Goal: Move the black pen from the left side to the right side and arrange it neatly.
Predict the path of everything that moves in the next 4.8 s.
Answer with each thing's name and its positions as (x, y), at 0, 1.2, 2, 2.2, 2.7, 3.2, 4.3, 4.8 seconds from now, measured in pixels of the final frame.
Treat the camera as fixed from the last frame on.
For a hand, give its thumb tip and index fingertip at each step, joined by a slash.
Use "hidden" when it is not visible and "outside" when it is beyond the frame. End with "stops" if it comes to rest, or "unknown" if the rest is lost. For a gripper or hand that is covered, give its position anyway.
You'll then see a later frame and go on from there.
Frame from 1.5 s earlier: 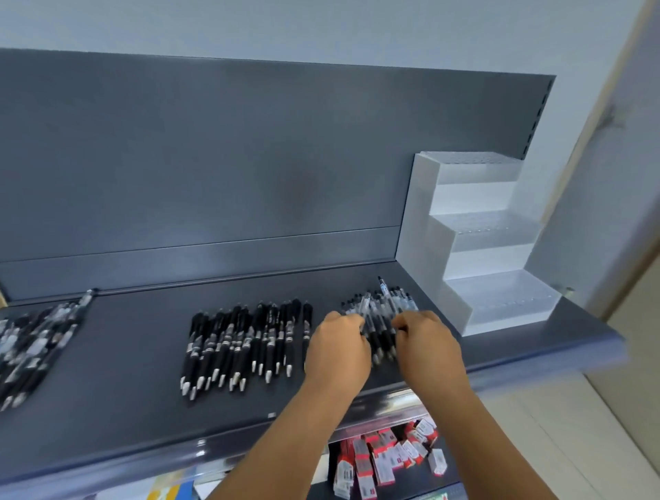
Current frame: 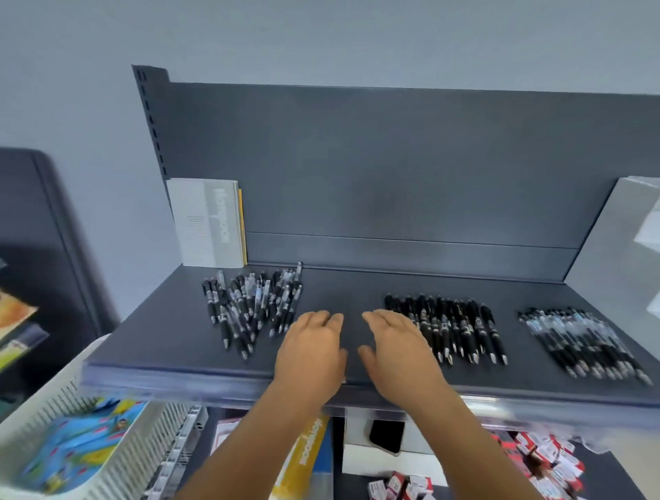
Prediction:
clear pen with black grip: hidden (280, 298) (344, 296) (397, 297) (556, 312) (574, 326) hidden hidden
clear pen with black grip: (294, 305) (296, 295) (364, 299) (419, 301) (580, 307) (597, 325) hidden hidden
left hand: (347, 338)/(343, 298) (274, 311)/(274, 309) (340, 312)/(341, 303) (392, 313)/(395, 304) (556, 331)/(555, 323) (583, 340)/(573, 345) (334, 331)/(327, 290) (260, 333)/(255, 297)
right hand: (357, 337)/(363, 299) (285, 320)/(288, 317) (377, 323)/(374, 312) (436, 329)/(429, 317) (599, 336)/(588, 326) (606, 346)/(596, 346) (337, 339)/(352, 295) (274, 340)/(284, 301)

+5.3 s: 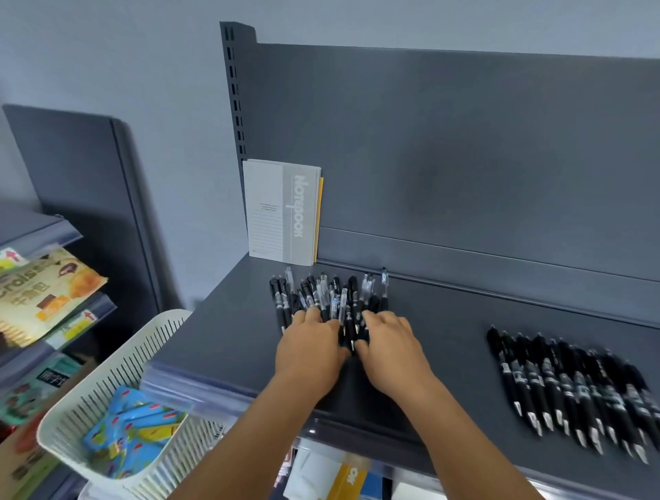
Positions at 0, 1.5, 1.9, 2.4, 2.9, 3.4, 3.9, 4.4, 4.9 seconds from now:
clear pen with black grip: (342, 309) (552, 355) outside outside outside hidden hidden hidden hidden
clear pen with black grip: (365, 298) (576, 356) outside outside outside hidden hidden hidden hidden
black pen with silver bands: (372, 332) (372, 332) (372, 332) (372, 332) (372, 332) (372, 332) (372, 332) (372, 332) (379, 317)
left hand: (349, 342)/(338, 320) (538, 375)/(524, 376) outside outside outside outside (519, 380)/(502, 326) (369, 364)/(361, 327) (368, 332)/(360, 321)
right hand: (357, 335)/(364, 307) (602, 389)/(586, 364) outside outside outside outside (528, 385)/(538, 331) (398, 374)/(407, 333) (376, 354)/(376, 334)

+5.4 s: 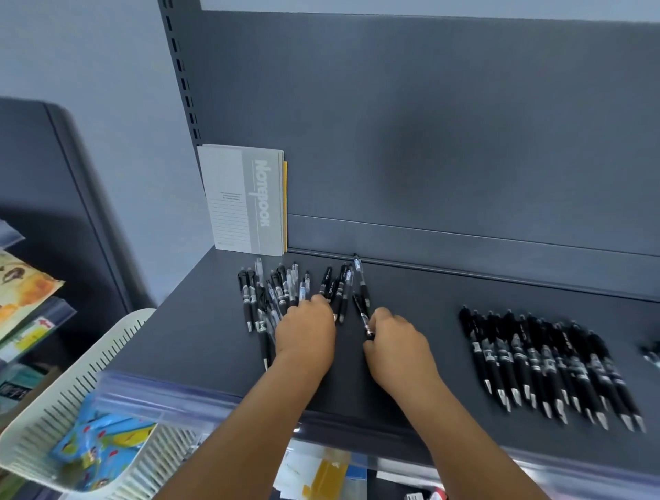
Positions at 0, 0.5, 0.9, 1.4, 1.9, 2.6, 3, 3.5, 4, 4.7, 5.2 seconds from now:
black pen with silver bands: (325, 285) (440, 321) (517, 347) (507, 343) hidden hidden hidden hidden hidden hidden hidden
black pen with silver bands: (363, 316) (462, 323) (527, 347) (515, 341) hidden hidden hidden hidden hidden hidden hidden
black pen with silver bands: hidden (321, 291) (321, 291) (321, 291) (321, 291) (321, 291) (327, 282) (321, 279) (331, 282) (510, 336) (518, 350)
black pen with silver bands: hidden (336, 290) (336, 290) (336, 290) (336, 290) (336, 290) (339, 285) (326, 296) (330, 303) (555, 345) (546, 356)
left hand: (312, 321)/(314, 306) (435, 346)/(433, 332) (507, 362)/(500, 351) (505, 348)/(496, 341) (373, 329)/(359, 289) (318, 314)/(326, 302) (312, 301)/(319, 292) (301, 294)/(305, 287) (312, 305)/(316, 307) (516, 363)/(519, 338) (535, 363)/(528, 369)
right hand: (374, 336)/(372, 322) (475, 349)/(473, 330) (551, 374)/(544, 354) (534, 363)/(522, 347) (390, 337)/(391, 297) (343, 323)/(338, 307) (343, 315)/(340, 302) (350, 315)/(349, 299) (355, 318)/(354, 311) (584, 376)/(578, 372) (569, 379)/(558, 369)

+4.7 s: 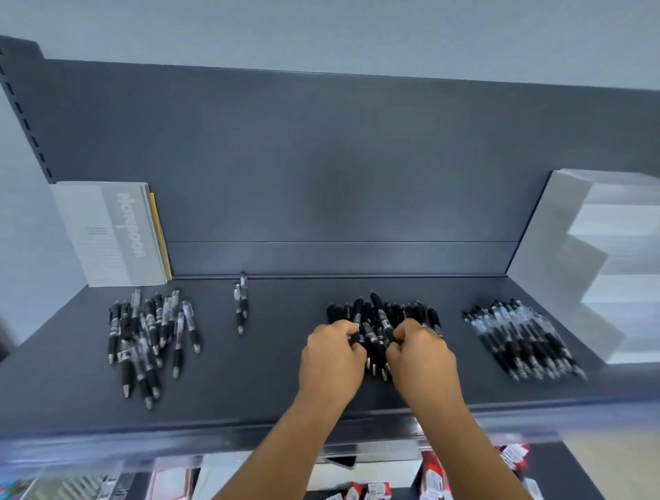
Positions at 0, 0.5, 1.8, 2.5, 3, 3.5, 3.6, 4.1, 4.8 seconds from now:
clear pen with black grip: (238, 308) (238, 308) (237, 297) (266, 278) (401, 294) (513, 320) (516, 320) (512, 322) hidden
clear pen with black grip: (244, 294) (244, 294) (248, 292) (280, 279) (413, 290) (529, 316) (531, 317) (524, 322) hidden
left hand: (351, 339)/(357, 319) (365, 336)/(363, 343) (222, 311)/(221, 299) (251, 293)/(256, 287) (403, 313)/(405, 308) (527, 338)/(529, 337) (528, 336)/(535, 335) (527, 328)/(526, 333) (349, 348)/(339, 303)
right hand: (399, 339)/(398, 337) (393, 344)/(389, 338) (243, 310)/(249, 307) (281, 294)/(280, 284) (431, 313)/(424, 299) (566, 340)/(549, 326) (569, 340)/(552, 329) (547, 333)/(538, 325) (348, 354)/(360, 305)

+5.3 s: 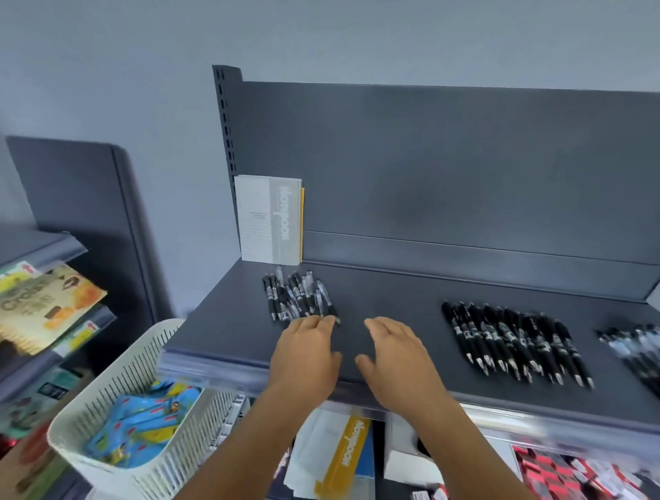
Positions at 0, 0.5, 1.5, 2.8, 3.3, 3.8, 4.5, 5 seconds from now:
black pen with silver bands: hidden (296, 329) (304, 296) (462, 330) hidden hidden hidden hidden
black pen with silver bands: hidden hidden (324, 288) (493, 328) hidden hidden hidden hidden
clear pen with black grip: (321, 310) (321, 310) (321, 310) (321, 310) (321, 310) (318, 303) (334, 296) (393, 290)
clear pen with black grip: (327, 300) (327, 300) (327, 300) (327, 300) (327, 300) (326, 296) (348, 298) (412, 292)
left hand: (341, 340)/(334, 300) (295, 324)/(287, 306) (304, 318)/(302, 307) (462, 342)/(457, 329) (363, 330)/(352, 295) (325, 322)/(320, 306) (327, 314)/(324, 303) (389, 301)/(389, 295)
right hand: (355, 346)/(365, 307) (322, 327)/(326, 307) (334, 305)/(333, 298) (495, 332)/(493, 322) (374, 329)/(379, 299) (337, 329)/(329, 320) (357, 313)/(357, 310) (421, 309)/(420, 298)

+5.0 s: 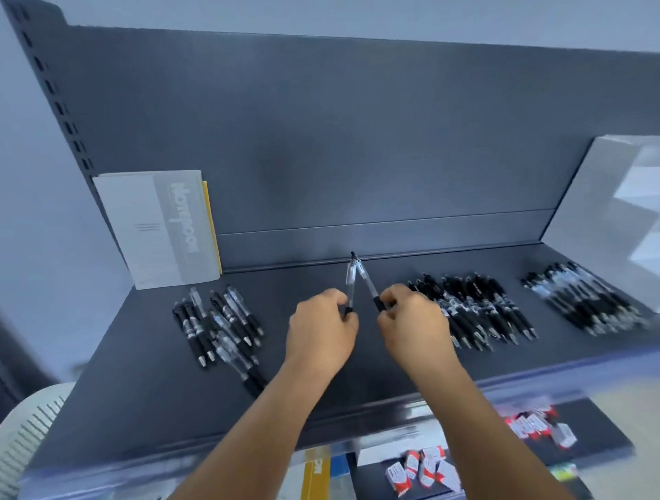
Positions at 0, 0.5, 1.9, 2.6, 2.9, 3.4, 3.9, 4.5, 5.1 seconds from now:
clear pen with black grip: (350, 288) (521, 275) hidden hidden hidden hidden hidden hidden hidden
clear pen with black grip: (369, 285) (531, 276) hidden hidden hidden hidden hidden hidden hidden
clear pen with black grip: hidden hidden hidden hidden hidden (221, 349) (213, 349) (196, 356) (350, 297)
clear pen with black grip: hidden hidden hidden hidden hidden (241, 355) (232, 349) (232, 339) (376, 292)
left hand: (352, 306)/(349, 297) (531, 294)/(525, 283) (561, 295)/(542, 256) (339, 358)/(317, 305) (275, 373)/(252, 329) (267, 375)/(233, 341) (217, 384)/(210, 389) (192, 394)/(195, 386) (346, 338)/(350, 331)
right hand: (387, 305)/(382, 291) (569, 294)/(551, 279) (572, 298)/(570, 257) (354, 360)/(354, 301) (300, 369)/(297, 312) (263, 366)/(263, 342) (258, 367)/(255, 373) (264, 365)/(253, 358) (403, 325)/(391, 308)

